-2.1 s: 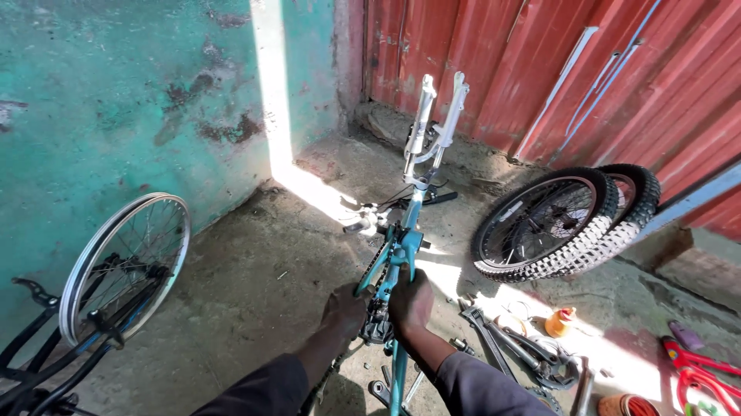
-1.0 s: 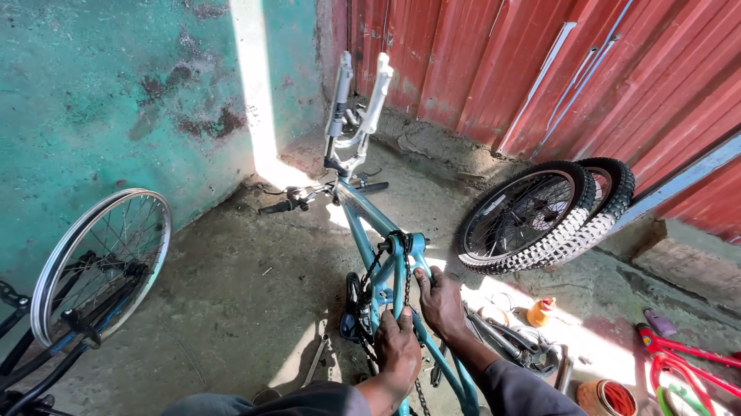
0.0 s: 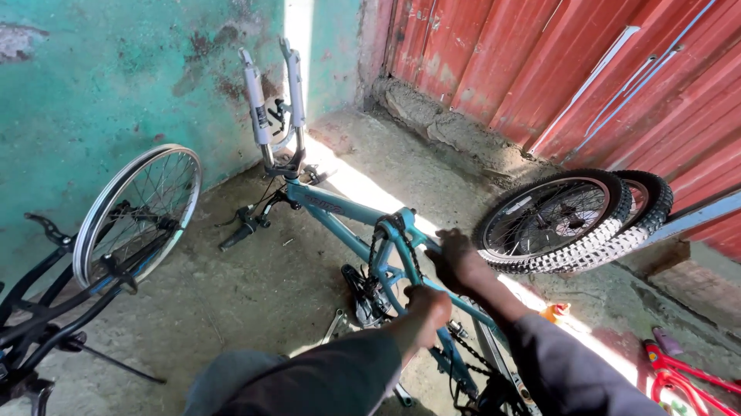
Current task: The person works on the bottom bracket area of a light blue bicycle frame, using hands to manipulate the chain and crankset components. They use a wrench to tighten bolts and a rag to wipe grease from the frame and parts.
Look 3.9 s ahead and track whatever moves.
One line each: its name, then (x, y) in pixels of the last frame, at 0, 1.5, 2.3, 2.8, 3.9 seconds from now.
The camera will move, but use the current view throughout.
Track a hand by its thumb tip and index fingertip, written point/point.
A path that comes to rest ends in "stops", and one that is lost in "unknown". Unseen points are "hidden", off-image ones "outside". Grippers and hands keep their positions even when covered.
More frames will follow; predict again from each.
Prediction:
light blue bicycle frame with white fork: (376, 222) (405, 191) (402, 214) (393, 215) (376, 216)
left hand: (436, 313)/(422, 307) (258, 143)/(258, 143) (222, 172)/(215, 174) (209, 210)/(193, 204) (421, 209)/(420, 211)
right hand: (428, 251)/(436, 251) (468, 218)/(478, 239) (468, 221)/(484, 230) (459, 213)/(471, 224) (459, 273)/(465, 271)

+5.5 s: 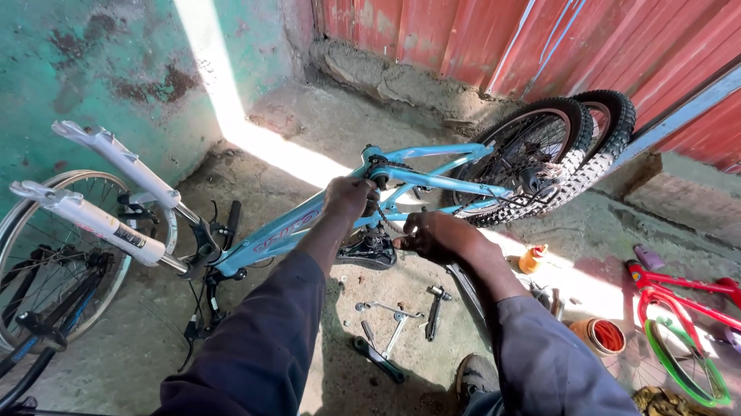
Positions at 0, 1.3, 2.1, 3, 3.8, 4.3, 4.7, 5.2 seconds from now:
light blue bicycle frame with white fork: (324, 208) (356, 183) (356, 183) (356, 183) (350, 195) (349, 195) (352, 191) (345, 180)
black-handled crank puller wrench: (434, 312) (434, 312) (434, 312) (434, 312) (434, 312) (434, 312) (437, 305) (395, 287)
left hand: (367, 184)/(372, 187) (355, 197)/(345, 164) (355, 198)/(344, 163) (359, 205)/(352, 167) (343, 219)/(330, 212) (335, 213)/(330, 210) (333, 213)/(323, 213) (324, 219)/(311, 206)
right hand: (409, 247)/(402, 233) (365, 223)/(392, 179) (382, 218)/(381, 185) (390, 225)/(394, 204) (430, 317)/(434, 310) (382, 323)/(392, 321) (408, 312)/(420, 319) (391, 288)/(400, 302)

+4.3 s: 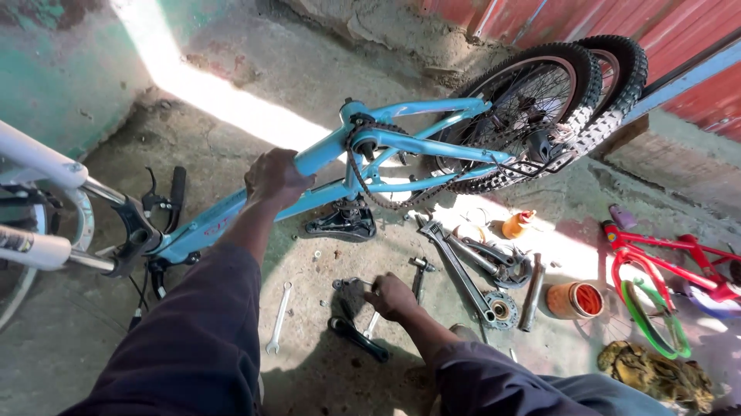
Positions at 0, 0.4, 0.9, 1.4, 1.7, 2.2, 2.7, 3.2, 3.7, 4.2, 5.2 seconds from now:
black-handled crank puller wrench: (419, 280) (424, 272) (381, 258) (316, 166) (300, 183) (350, 203) (346, 212) (356, 178) (338, 211) (352, 262) (407, 180)
left hand: (307, 174)/(301, 170) (305, 173)/(292, 174) (294, 181)/(277, 165) (258, 104)/(277, 153) (255, 114)/(285, 129) (335, 114)/(352, 141) (320, 116)/(348, 141) (342, 125)/(356, 156) (278, 94)/(311, 110) (195, 80)/(221, 96) (253, 116)/(278, 131)
right hand: (365, 292)/(375, 290) (391, 278)/(403, 283) (374, 256)/(383, 270) (369, 172)/(357, 152) (342, 209)/(347, 194) (368, 147)/(362, 142) (364, 167)/(367, 137) (364, 178)/(369, 142) (357, 219)/(353, 232) (373, 221)/(360, 225) (403, 180)/(399, 206)

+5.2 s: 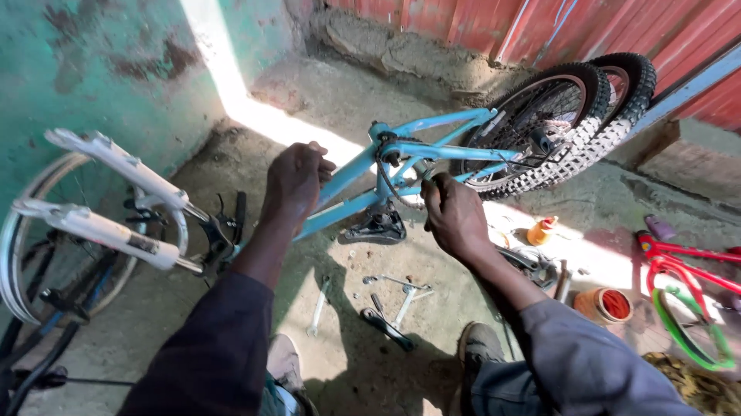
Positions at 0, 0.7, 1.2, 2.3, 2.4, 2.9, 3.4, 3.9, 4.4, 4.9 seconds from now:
black-handled crank puller wrench: (421, 191) (421, 188) (419, 195) (423, 211) (422, 195) (386, 224) (399, 232) (387, 228) (382, 228) (395, 232)
left hand: (309, 148)/(326, 159) (292, 152)/(317, 159) (309, 152)/(328, 159) (322, 162)/(338, 173) (325, 162)/(341, 175) (395, 185)/(406, 212) (407, 183)/(411, 201) (398, 186)/(401, 196) (397, 171)/(396, 195) (392, 159)/(391, 193)
right hand: (422, 193)/(420, 215) (424, 186)/(419, 208) (429, 191)/(423, 211) (431, 204)/(435, 222) (428, 200)/(431, 221) (411, 199)/(410, 222) (426, 198)/(420, 193) (414, 205)/(415, 192) (407, 206)/(409, 194) (397, 219)/(400, 191)

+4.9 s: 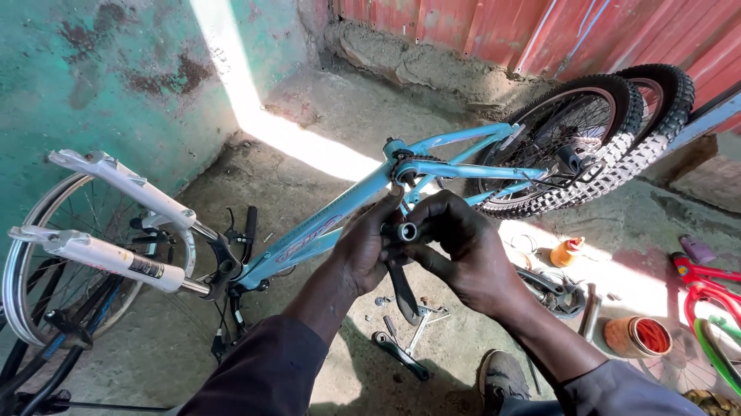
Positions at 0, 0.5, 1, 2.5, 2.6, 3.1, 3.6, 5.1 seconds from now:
black-handled crank puller wrench: (399, 263) (398, 235) (394, 236) (384, 231) (379, 236) (387, 241) (407, 228) (384, 262)
left hand: (398, 184)/(396, 219) (396, 183)/(396, 226) (386, 178)/(394, 225) (359, 179)/(398, 215) (358, 175)/(396, 214) (407, 208)/(402, 225) (418, 232)/(413, 224) (379, 186)/(386, 210)
right hand: (401, 251)/(405, 221) (411, 227)/(407, 254) (412, 232)/(407, 246) (406, 234)/(412, 219) (411, 222)/(414, 221) (422, 224)/(416, 225) (430, 210)/(425, 225) (389, 259)/(391, 233)

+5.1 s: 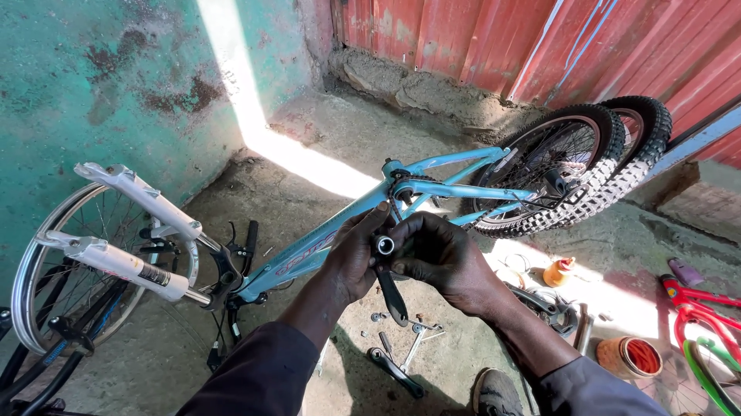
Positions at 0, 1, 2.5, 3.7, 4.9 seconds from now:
black-handled crank puller wrench: (387, 272) (396, 229) (380, 249) (384, 270) (382, 290)
left hand: (383, 201)/(389, 223) (379, 207)/(400, 217) (395, 248)/(392, 238) (367, 209)/(371, 252) (374, 215)/(382, 257)
right hand: (392, 268)/(394, 244) (409, 229)/(402, 258) (407, 254)/(409, 238) (378, 283)/(389, 260) (387, 271)/(395, 251)

